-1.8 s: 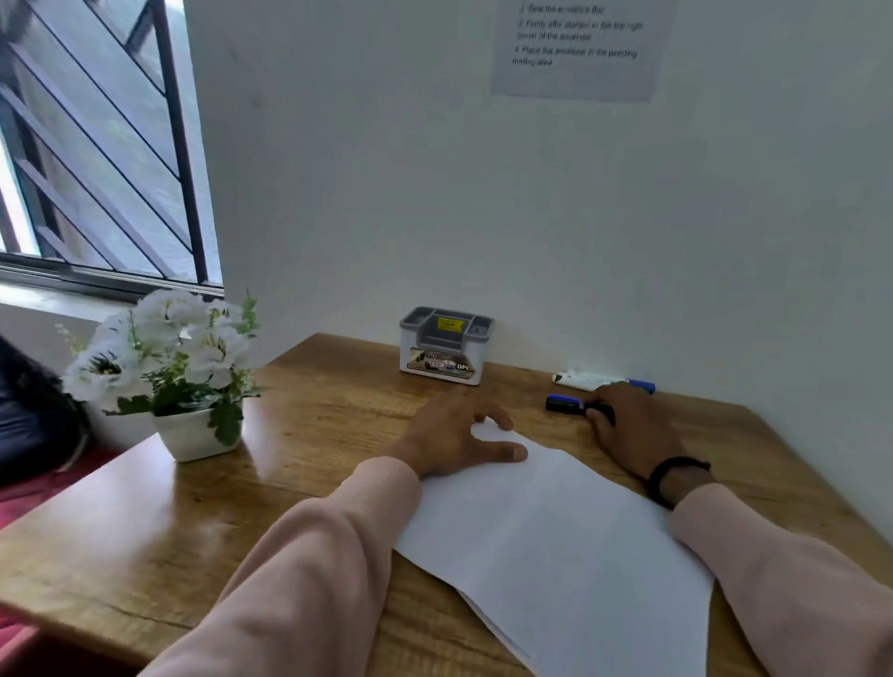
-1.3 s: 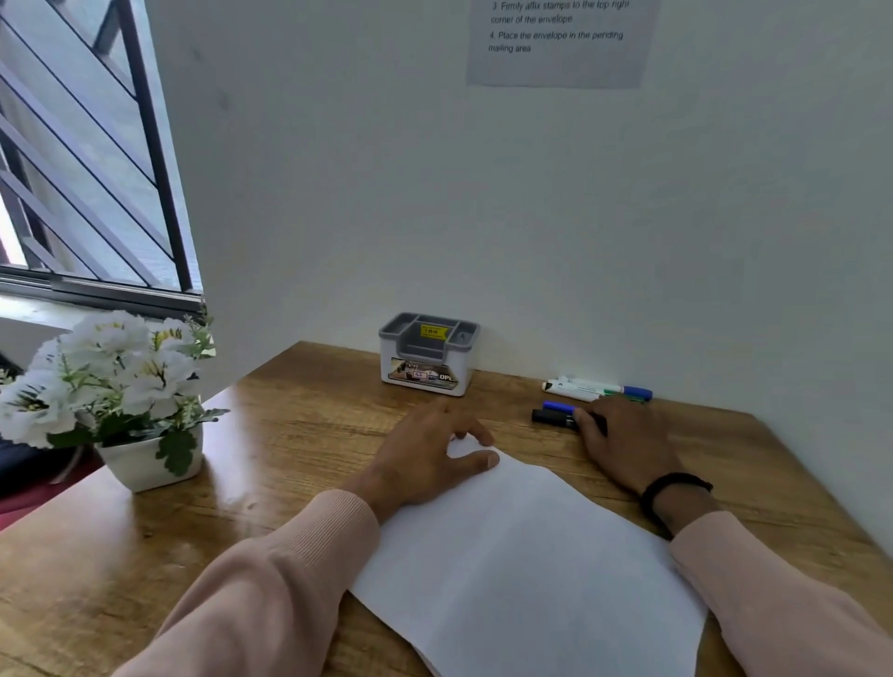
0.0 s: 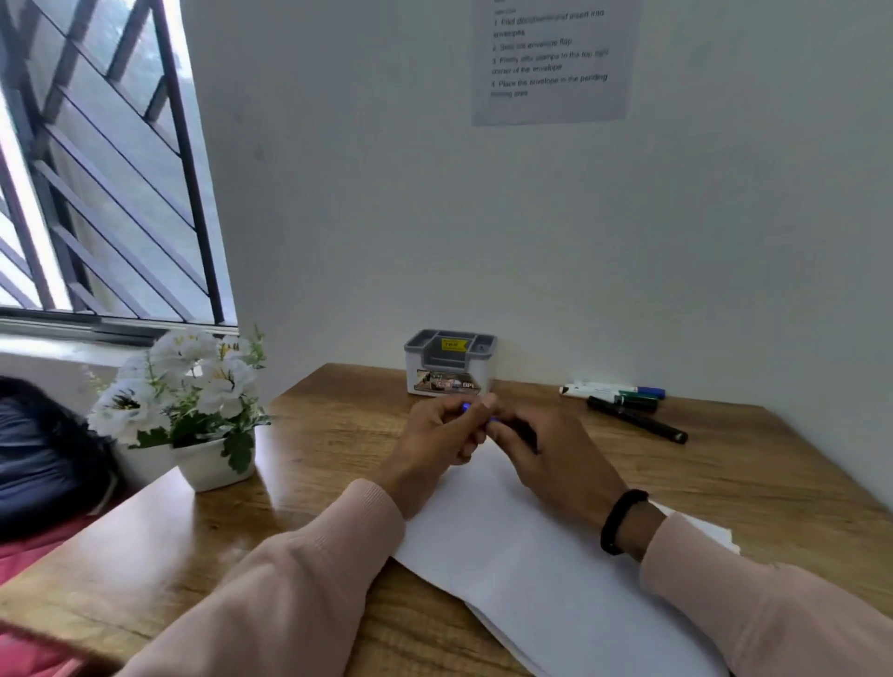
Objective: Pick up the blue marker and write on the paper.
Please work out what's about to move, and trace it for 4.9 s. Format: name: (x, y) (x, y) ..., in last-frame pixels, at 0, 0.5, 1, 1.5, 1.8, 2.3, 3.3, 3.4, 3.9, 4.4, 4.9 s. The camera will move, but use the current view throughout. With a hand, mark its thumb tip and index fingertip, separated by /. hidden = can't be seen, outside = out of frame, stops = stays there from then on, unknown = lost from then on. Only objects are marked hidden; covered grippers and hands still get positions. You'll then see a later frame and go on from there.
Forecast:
black-barrelled blue marker: (511, 423) (484, 438) (525, 464) (589, 458) (508, 509) (502, 512) (493, 514) (495, 511) (496, 507) (497, 505) (501, 502)
white paper sheets: (558, 572) (558, 572) (558, 572) (602, 570) (624, 541) (637, 541) (647, 523) stops
left hand: (491, 396)/(496, 422) (458, 380)/(466, 419) (467, 461)/(467, 448) (464, 493)/(474, 455) (449, 488)/(468, 473) (417, 543)/(438, 512) (412, 557)/(429, 532) (412, 556)/(429, 531) (411, 554)/(428, 530) stops
right hand: (489, 424)/(483, 434) (483, 415)/(484, 473) (517, 453)/(498, 446) (525, 431)/(533, 462) (439, 483)/(422, 523) (448, 551)/(439, 550) (444, 550)/(449, 565) (446, 546)/(452, 563) (450, 539)/(453, 554) (450, 535)/(455, 551) (450, 532)/(456, 548)

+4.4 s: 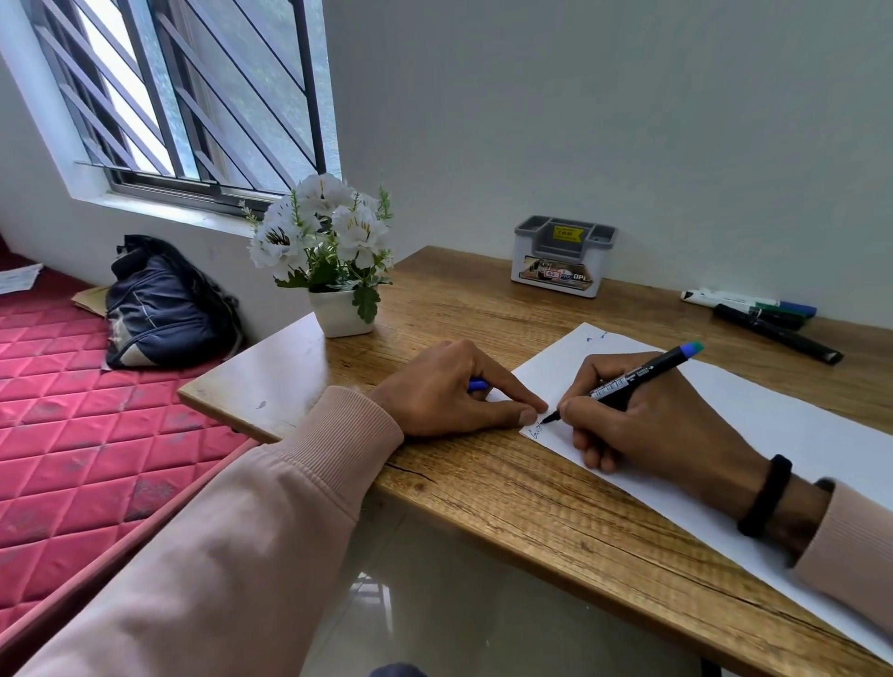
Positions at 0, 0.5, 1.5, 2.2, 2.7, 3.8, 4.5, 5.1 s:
black-barrelled blue marker: (624, 382) (628, 380) (638, 374) (691, 325) (654, 331) (643, 335) (677, 317) (586, 227)
left hand: (530, 413)/(545, 396) (530, 409)/(544, 393) (532, 412)/(547, 395) (588, 279)/(606, 249) (591, 279)/(597, 256) (597, 269)/(632, 294) (628, 284)/(634, 290) (579, 229)/(573, 210)
right hand: (568, 403)/(573, 417) (568, 400)/(574, 414) (576, 389)/(586, 406) (700, 289)/(651, 312) (633, 322)/(632, 310) (634, 326)/(630, 321) (675, 293)/(672, 302) (659, 303)/(657, 310)

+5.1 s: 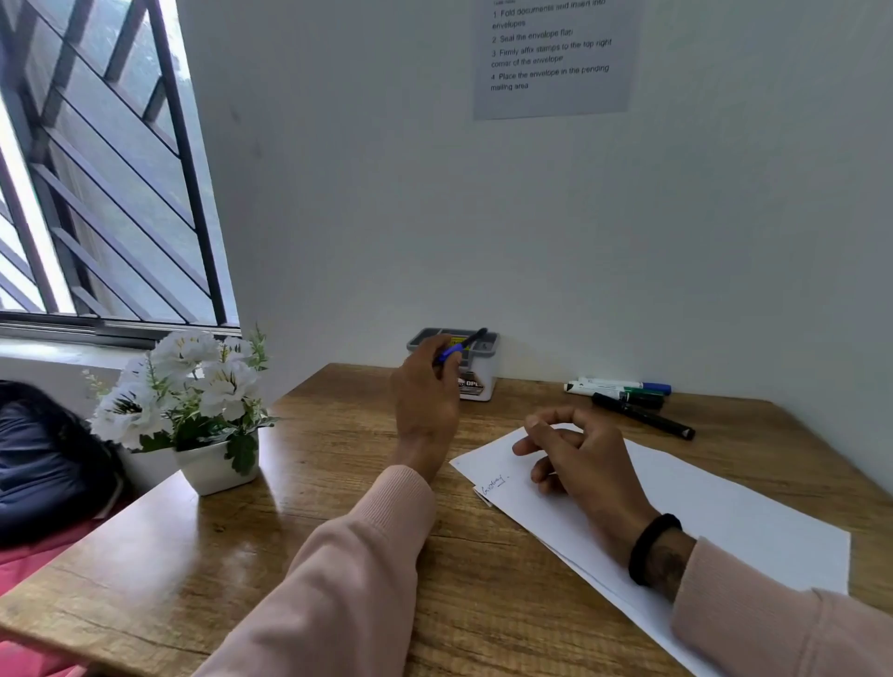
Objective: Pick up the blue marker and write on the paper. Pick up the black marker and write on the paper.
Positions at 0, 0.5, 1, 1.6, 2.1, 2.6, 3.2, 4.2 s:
black marker: (643, 416) (643, 416) (640, 416) (560, 392) (565, 404) (580, 416) (567, 429) (557, 447)
left hand: (455, 349)/(447, 332) (469, 343)/(462, 320) (564, 416)/(564, 433) (513, 371)/(526, 382) (540, 391)/(551, 396) (548, 394)/(559, 400) (499, 405)/(487, 419) (507, 462)/(496, 444)
right hand: (529, 415)/(530, 419) (533, 415)/(533, 419) (644, 434)/(645, 406) (585, 412)/(572, 395) (562, 409)/(560, 400) (559, 410)/(558, 415) (558, 409)/(539, 398) (515, 467)/(520, 478)

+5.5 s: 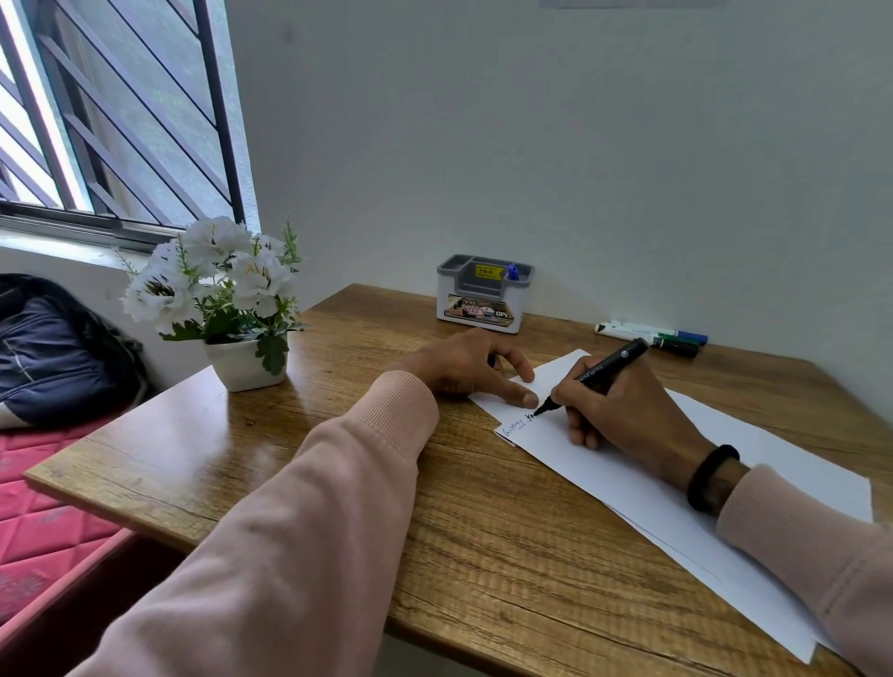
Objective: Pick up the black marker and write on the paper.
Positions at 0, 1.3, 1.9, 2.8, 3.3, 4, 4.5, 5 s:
black marker: (599, 374) (604, 371) (610, 369) (616, 366) (622, 364) (596, 362) (575, 368) (573, 361)
left hand: (534, 392)/(533, 374) (532, 393)/(534, 374) (532, 394)/(534, 375) (532, 393)/(533, 374) (533, 391)/(534, 373) (503, 318)/(525, 302) (517, 300)/(521, 298) (534, 299)/(551, 307)
right hand: (554, 390)/(561, 403) (562, 388)/(568, 400) (565, 383)/(569, 402) (570, 378)/(573, 395) (578, 374)/(576, 398) (582, 356)/(581, 329) (553, 374)/(551, 346) (555, 367)/(555, 334)

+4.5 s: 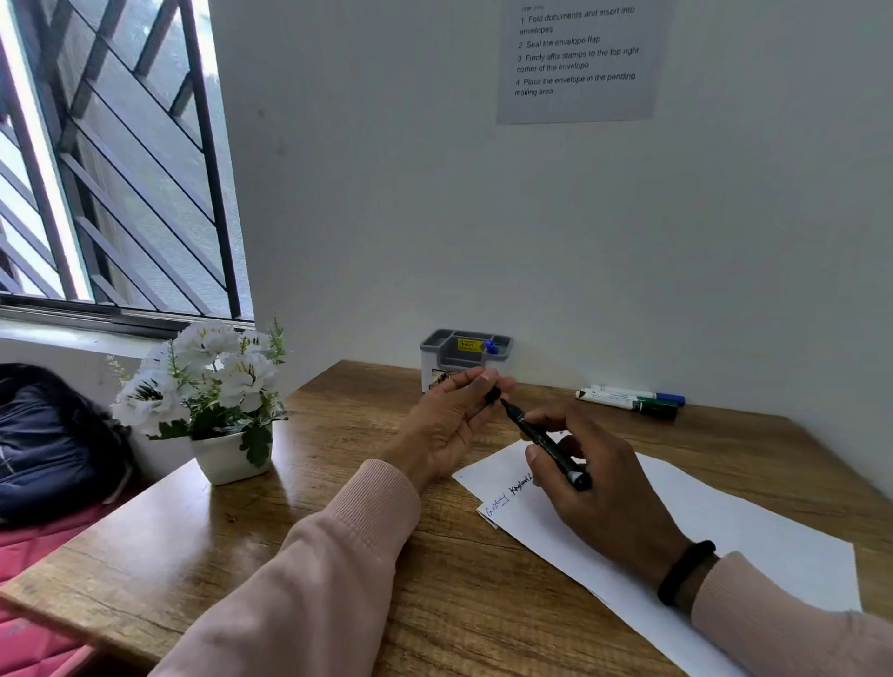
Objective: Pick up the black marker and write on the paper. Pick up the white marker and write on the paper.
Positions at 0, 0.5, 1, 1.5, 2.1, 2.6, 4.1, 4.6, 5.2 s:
black marker: (548, 447) (548, 437) (561, 437) (502, 369) (492, 323) hidden (491, 343) stops
white marker with black tip: (625, 402) (625, 402) (625, 402) (625, 402) (625, 402) (625, 402) (582, 455) (577, 451) (568, 448)
left hand: (493, 378)/(497, 374) (508, 377)/(525, 383) (515, 392)/(535, 397) (498, 351)/(469, 329) (494, 314)/(486, 293) (557, 333)/(561, 324) (549, 387)/(575, 415) (553, 384)/(582, 395) (544, 381)/(565, 398)
right hand: (529, 452)/(524, 425) (531, 445)/(527, 413) (548, 439)/(542, 420) (539, 438)/(569, 409) (540, 441)/(561, 421) (582, 412)/(584, 415) (570, 397)/(554, 423) (556, 397)/(542, 436) (555, 395)/(538, 436)

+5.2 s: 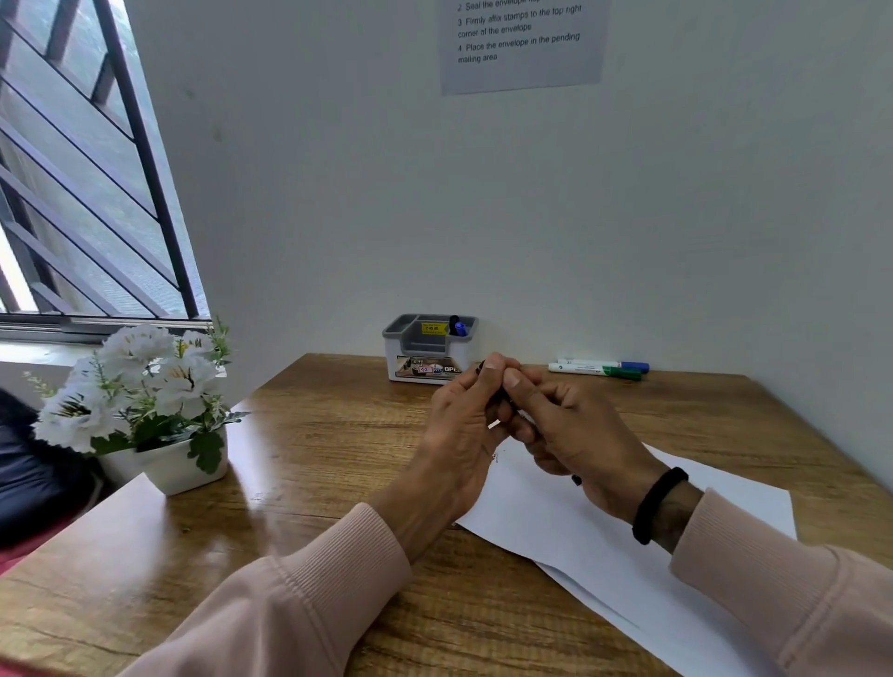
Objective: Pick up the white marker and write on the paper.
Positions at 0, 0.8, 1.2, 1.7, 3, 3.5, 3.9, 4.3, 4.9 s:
white marker with black tip: (532, 424) (537, 451) (566, 444) (555, 394) (549, 411) (548, 410) (550, 409) stops
left hand: (499, 361)/(523, 376) (449, 347)/(474, 356) (454, 390)/(466, 416) (508, 464)/(510, 433) (492, 438)/(507, 429) stops
right hand: (510, 374)/(497, 416) (505, 395)/(486, 417) (541, 405)/(531, 398) (512, 410)/(516, 400) (500, 430)/(513, 442) (501, 425)/(515, 445) (502, 424)/(513, 442) (504, 424)/(518, 445) (513, 422)/(526, 438)

